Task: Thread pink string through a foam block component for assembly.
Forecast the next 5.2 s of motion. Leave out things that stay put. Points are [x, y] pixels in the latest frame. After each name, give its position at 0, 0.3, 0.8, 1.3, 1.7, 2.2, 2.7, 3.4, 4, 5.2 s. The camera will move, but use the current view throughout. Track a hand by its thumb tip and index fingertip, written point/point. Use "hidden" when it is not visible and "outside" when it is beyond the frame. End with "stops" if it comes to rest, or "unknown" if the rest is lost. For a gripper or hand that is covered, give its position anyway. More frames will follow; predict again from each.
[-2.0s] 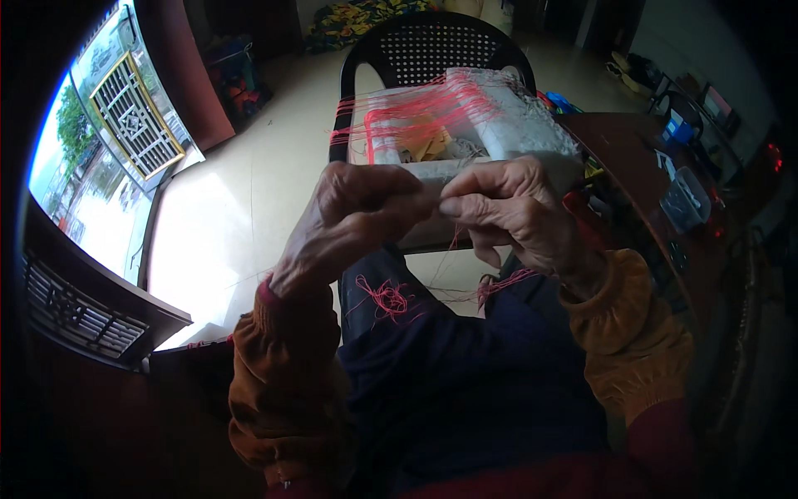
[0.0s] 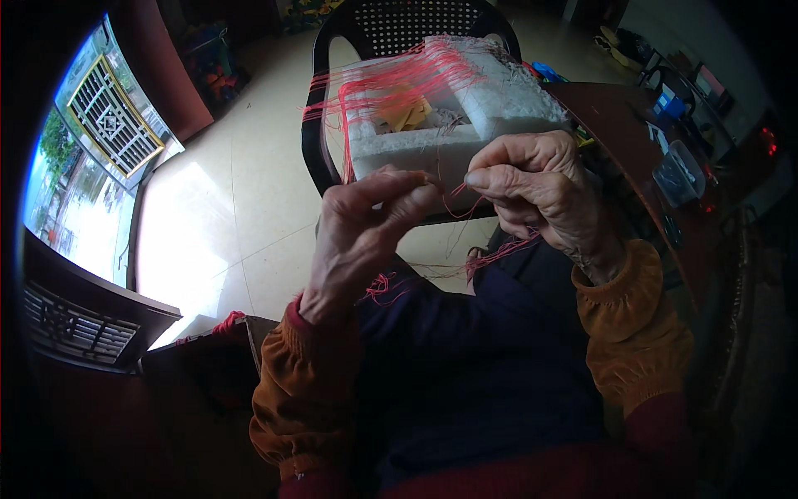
pink string strand: [456, 215] [456, 200] [444, 206] [435, 197] [443, 212] [438, 222] [440, 226] [324, 211] [260, 229] [256, 179]
left hand: [430, 189]/[436, 190] [456, 211]/[452, 209] [439, 220]/[438, 221] [416, 197]/[425, 200] [427, 218]/[427, 208] [433, 246]/[423, 233] [434, 243]/[406, 236] [205, 201]/[200, 175] [129, 278]/[130, 264] [188, 249]/[187, 245]
right hand: [478, 172]/[471, 183] [471, 178]/[466, 190] [460, 186]/[454, 196] [438, 229]/[430, 234] [461, 211]/[456, 218] [454, 221]/[448, 230] [454, 225]/[448, 234] [433, 234]/[431, 232] [376, 205]/[380, 197] [316, 120]/[321, 112]

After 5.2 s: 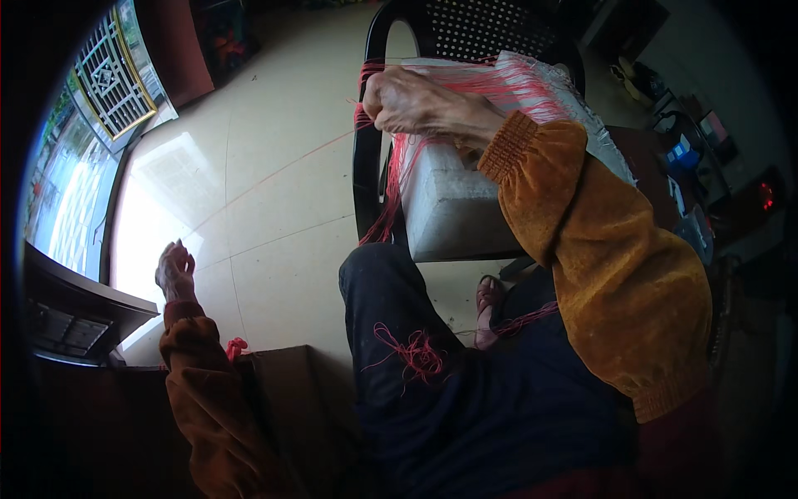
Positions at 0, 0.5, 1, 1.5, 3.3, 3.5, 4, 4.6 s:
tangled pink string: [416, 354] [416, 354] [416, 354] [399, 337] [454, 352] [444, 340] [461, 359] [546, 320]
left hand: [171, 245]/[171, 239] [215, 264]/[218, 261] [339, 346]/[336, 331] [356, 354]/[344, 351] [537, 329]/[521, 334] [572, 327]/[556, 331] [526, 351]/[514, 348] [592, 364]/[587, 344]
right hand: [373, 122]/[380, 112] [364, 91]/[372, 95] [614, 254]/[607, 253] [616, 303]/[613, 302] [670, 275]/[664, 272] [648, 296]/[637, 282] [662, 295]/[654, 302] [622, 335]/[615, 337]

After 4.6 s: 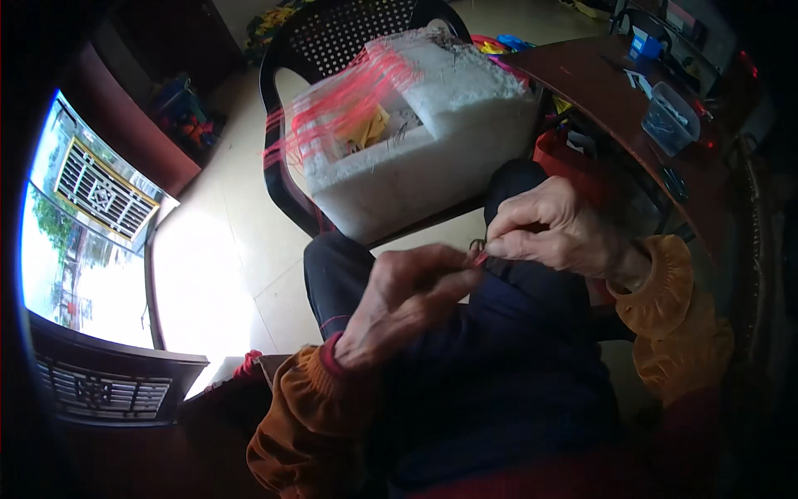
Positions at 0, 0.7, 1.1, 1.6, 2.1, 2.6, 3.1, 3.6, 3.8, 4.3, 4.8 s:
tangled pink string: [476, 258] [404, 319] [401, 314] [399, 312] [393, 318] [407, 323] [396, 331] [408, 328] stops
left hand: [464, 284]/[468, 265] [435, 255]/[436, 254] [420, 260]/[422, 261] [412, 256]/[415, 259] [393, 252]/[398, 252] [409, 242]/[416, 250] [393, 227]/[398, 241] [357, 190]/[364, 192] [354, 189]/[360, 187] [356, 184]/[364, 179] [357, 182]/[369, 178]
right hand: [501, 243]/[499, 248] [476, 229]/[459, 209] [452, 260]/[439, 259] [443, 249]/[426, 240] [423, 247]/[416, 247] [421, 236]/[422, 245] [417, 231]/[420, 238] [395, 171]/[397, 179] [390, 174]/[392, 181] [389, 176]/[391, 176] [384, 185]/[384, 180]

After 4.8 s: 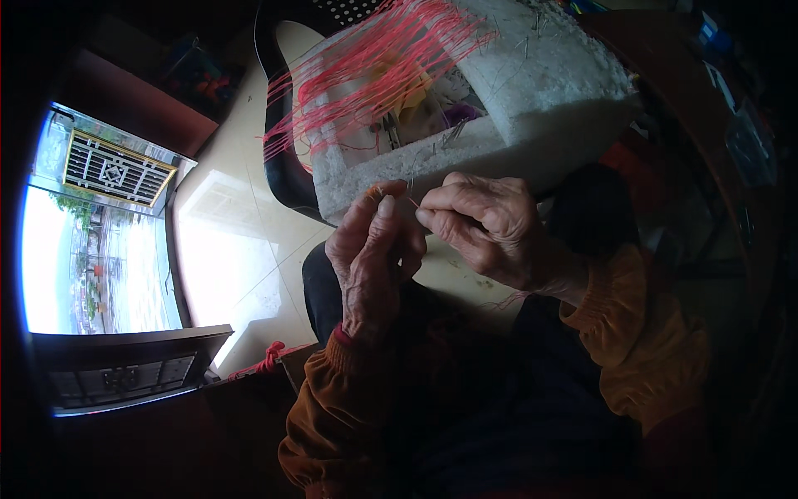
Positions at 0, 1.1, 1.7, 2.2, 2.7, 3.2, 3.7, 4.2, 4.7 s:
left hand: [386, 201]/[404, 189] [380, 207]/[396, 194] [388, 189]/[408, 190] [354, 200]/[380, 203] [390, 185]/[417, 188] [356, 193]/[364, 186] [356, 150]/[362, 151] [420, 150]/[424, 140] [419, 157]/[420, 146]
right hand: [426, 214]/[426, 209] [424, 213]/[425, 207] [429, 209]/[422, 205] [426, 209]/[423, 208] [429, 209]/[422, 206] [447, 183]/[440, 177] [452, 134]/[436, 127] [459, 134]/[436, 124] [458, 134]/[435, 120]

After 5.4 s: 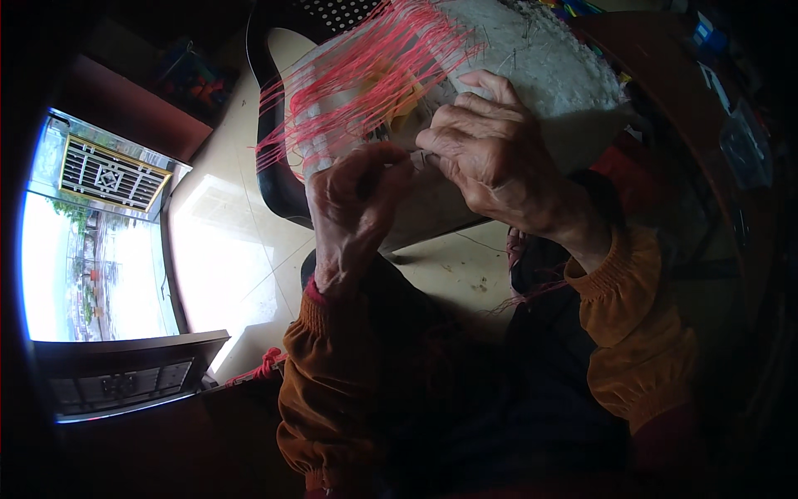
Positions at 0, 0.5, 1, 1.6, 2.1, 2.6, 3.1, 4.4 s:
tangled pink string: [436, 347] [435, 345] [436, 351] [422, 364] [429, 308] [408, 349] [421, 388] [415, 377]
left hand: [403, 168]/[399, 158] [403, 183]/[400, 158] [397, 165]/[399, 158] [387, 248]/[386, 241] [431, 316]/[433, 322] [400, 360]/[406, 365] [409, 406]/[418, 406] [410, 392]/[416, 388]
right hand: [445, 153]/[425, 143] [448, 156]/[429, 145] [443, 151]/[429, 151] [441, 154]/[436, 154] [442, 153]/[441, 149] [450, 151]/[447, 146] [418, 170]/[408, 161] [402, 183]/[398, 181]

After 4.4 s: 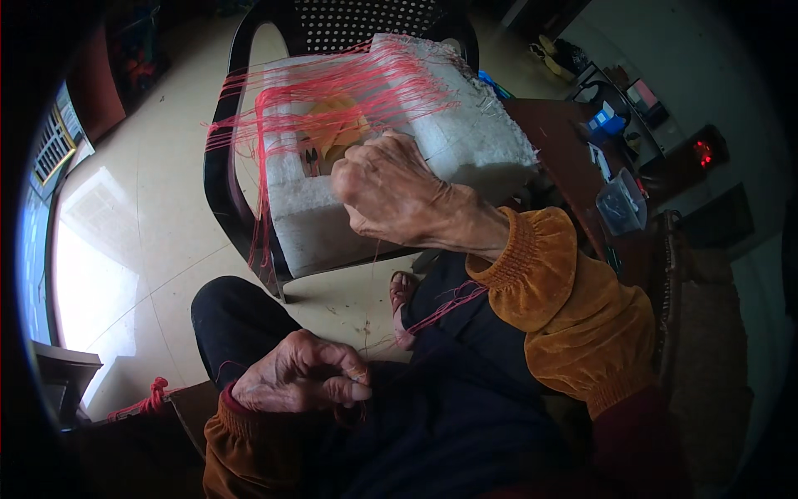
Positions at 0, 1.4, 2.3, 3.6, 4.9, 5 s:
left hand: [364, 397]/[367, 394] [365, 391]/[364, 388] [365, 389]/[365, 385] [370, 388]/[369, 385] [363, 380]/[362, 380] [363, 380]/[362, 379]
right hand: [357, 193]/[358, 189] [504, 106]/[513, 109] [501, 104]/[507, 103] [386, 191]/[388, 187] [513, 101]/[520, 103] [512, 104]/[517, 104]

